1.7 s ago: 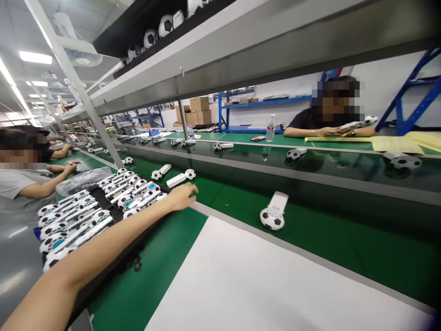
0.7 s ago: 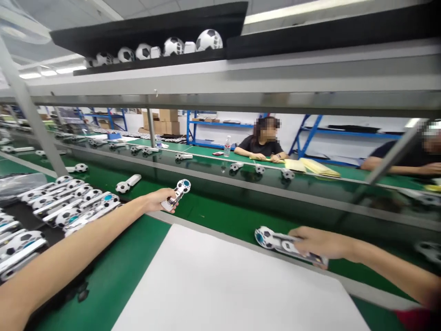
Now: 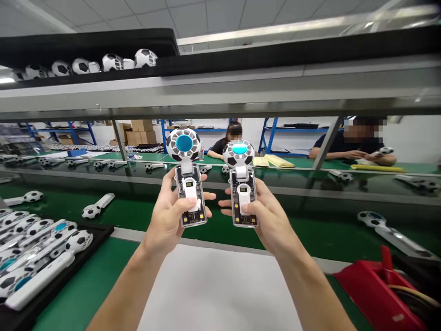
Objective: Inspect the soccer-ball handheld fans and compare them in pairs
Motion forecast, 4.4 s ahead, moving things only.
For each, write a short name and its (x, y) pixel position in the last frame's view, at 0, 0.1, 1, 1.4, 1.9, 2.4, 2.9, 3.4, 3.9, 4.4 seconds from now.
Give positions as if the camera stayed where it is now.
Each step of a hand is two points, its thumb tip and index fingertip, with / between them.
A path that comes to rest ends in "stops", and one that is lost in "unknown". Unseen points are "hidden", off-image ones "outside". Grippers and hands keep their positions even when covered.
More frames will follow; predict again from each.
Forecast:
soccer-ball handheld fan: (188, 179) (187, 179) (204, 186) (201, 186) (200, 194) (191, 196) (211, 238) (213, 287) (209, 281) (208, 281)
soccer-ball handheld fan: (242, 184) (242, 185) (242, 185) (239, 186) (239, 195) (276, 205) (359, 229) (261, 261) (222, 268) (218, 266)
left hand: (199, 195)/(187, 169) (198, 194)/(188, 169) (216, 203)/(205, 175) (215, 201)/(203, 176) (206, 190)/(204, 187) (202, 191)/(196, 187) (230, 229)/(216, 225) (213, 273)/(212, 252) (218, 330)/(220, 317) (215, 326)/(220, 318)
right hand: (239, 204)/(237, 181) (239, 204)/(239, 181) (239, 200)/(237, 177) (238, 201)/(237, 179) (239, 191)/(237, 193) unknown

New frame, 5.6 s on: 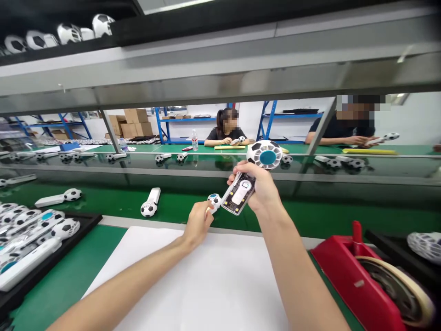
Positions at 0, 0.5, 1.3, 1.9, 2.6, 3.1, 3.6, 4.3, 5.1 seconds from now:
soccer-ball handheld fan: (212, 205) (221, 197) (255, 213) stops
soccer-ball handheld fan: (249, 178) (253, 178) (257, 179) (262, 178) (265, 180) stops
left hand: (207, 214)/(215, 210) (219, 190)/(224, 189) (219, 197)/(219, 206) (218, 197)/(217, 205) (221, 195)/(220, 203) (219, 193)/(218, 201) (222, 203)/(224, 209) (225, 199)/(222, 207) (226, 201)/(220, 210)
right hand: (237, 167)/(241, 166) (240, 166)/(244, 165) (233, 169)/(237, 168) (242, 167)/(245, 166) (243, 166)/(247, 166) (247, 166)/(249, 166) (242, 168)/(245, 167) stops

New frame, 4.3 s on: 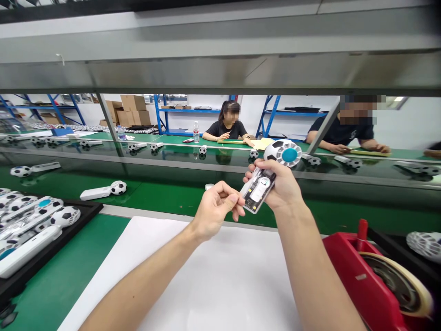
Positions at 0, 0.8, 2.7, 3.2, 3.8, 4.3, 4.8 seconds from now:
soccer-ball handheld fan: (269, 177) (272, 175) hidden (300, 204) stops
soccer-ball handheld fan: (209, 188) (209, 188) (238, 190) (242, 195) (243, 151) (255, 142) (253, 138)
soccer-ball handheld fan: (103, 190) (103, 190) (103, 190) (103, 190) (163, 181) (197, 157) (191, 153)
left hand: (244, 193)/(237, 201) (243, 195)/(234, 204) (233, 242)/(247, 224) (208, 226)/(205, 223) (168, 176)/(172, 179) (200, 172)/(208, 154) (209, 183)/(211, 154)
right hand: (256, 164)/(258, 163) (260, 163)/(263, 162) (244, 187)/(240, 181) (240, 185)/(248, 182) (253, 159)/(243, 154) (254, 164)/(248, 146) (250, 161)/(247, 140)

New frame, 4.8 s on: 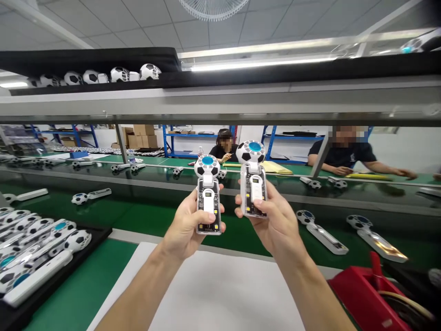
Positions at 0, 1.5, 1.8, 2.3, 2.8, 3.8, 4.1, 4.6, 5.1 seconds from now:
soccer-ball handheld fan: (253, 179) (190, 213) (211, 203) (212, 255) (195, 270) outside outside (237, 216) (229, 191)
soccer-ball handheld fan: (208, 194) (159, 193) (177, 190) (179, 204) (177, 206) (172, 201) (162, 197) (178, 212) (191, 198)
left hand: (219, 214)/(219, 186) (201, 191)/(201, 194) (190, 186)/(183, 167) (196, 189)/(190, 191) (204, 194)/(187, 186) (187, 186)/(175, 186) (175, 186)/(169, 188) (183, 200)/(182, 202) (203, 201)/(203, 196)
right hand: (253, 195)/(248, 176) (200, 233)/(192, 209) (217, 221)/(212, 202) (205, 263)/(202, 248) (201, 231)/(194, 222) outside/(189, 308) outside (234, 214)/(235, 221) (229, 199)/(225, 188)

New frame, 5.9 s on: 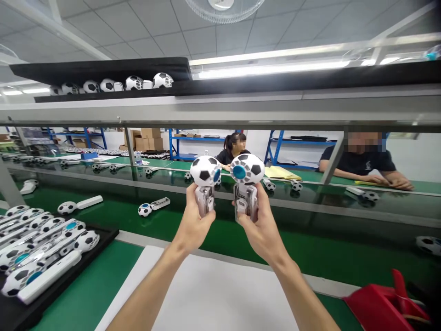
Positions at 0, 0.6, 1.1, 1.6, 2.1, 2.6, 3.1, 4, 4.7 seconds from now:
soccer-ball handheld fan: (247, 187) (245, 199) (248, 200) (248, 201) (251, 205) hidden hidden (254, 232) (320, 252)
soccer-ball handheld fan: (205, 185) (208, 197) (211, 199) (213, 199) (213, 206) (186, 213) (198, 204) (213, 222) (257, 233)
soccer-ball handheld fan: (154, 206) (154, 206) (154, 206) (154, 206) (154, 206) (154, 206) (154, 206) (154, 206) (204, 208)
left hand: (215, 211)/(203, 184) (220, 221)/(217, 194) (224, 220)/(219, 195) (225, 219)/(223, 197) (217, 199)/(219, 202) (200, 197)/(195, 201) (212, 205)/(204, 199) (207, 224)/(206, 225) (195, 204)/(194, 203)
right hand: (238, 211)/(249, 179) (242, 219)/(238, 191) (245, 214)/(239, 193) (245, 214)/(241, 192) (256, 198)/(246, 200) unknown

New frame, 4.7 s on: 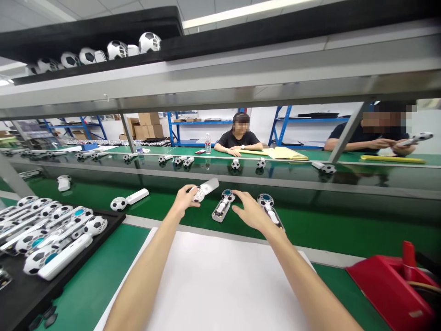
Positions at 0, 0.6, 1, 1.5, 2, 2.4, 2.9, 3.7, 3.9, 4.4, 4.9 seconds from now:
soccer-ball handheld fan: (205, 190) (244, 167) (309, 153) (341, 151) (376, 154) (314, 162) (219, 221) (242, 289) (235, 299) (250, 294) (250, 293)
soccer-ball handheld fan: (130, 200) (130, 200) (138, 201) (152, 206) (191, 196) (208, 174) (72, 170) (129, 249) (220, 247) (243, 261) (238, 263)
left hand: (197, 188)/(196, 187) (187, 178)/(190, 182) (157, 195)/(153, 191) (151, 206)/(144, 201) (188, 195)/(189, 194) (202, 173)/(207, 172) (170, 159)/(169, 159) (239, 200)/(234, 194) (273, 244)/(270, 225) (230, 281)/(247, 251) (230, 286)/(248, 256)
right hand: (234, 205)/(233, 190) (251, 180)/(256, 180) (303, 164)/(294, 164) (307, 158)/(288, 168) (317, 160)/(297, 165) (297, 163)/(282, 172) (234, 217)/(235, 207) (240, 274)/(247, 255) (245, 256)/(243, 231) (246, 253)/(249, 252) (239, 260)/(245, 260)

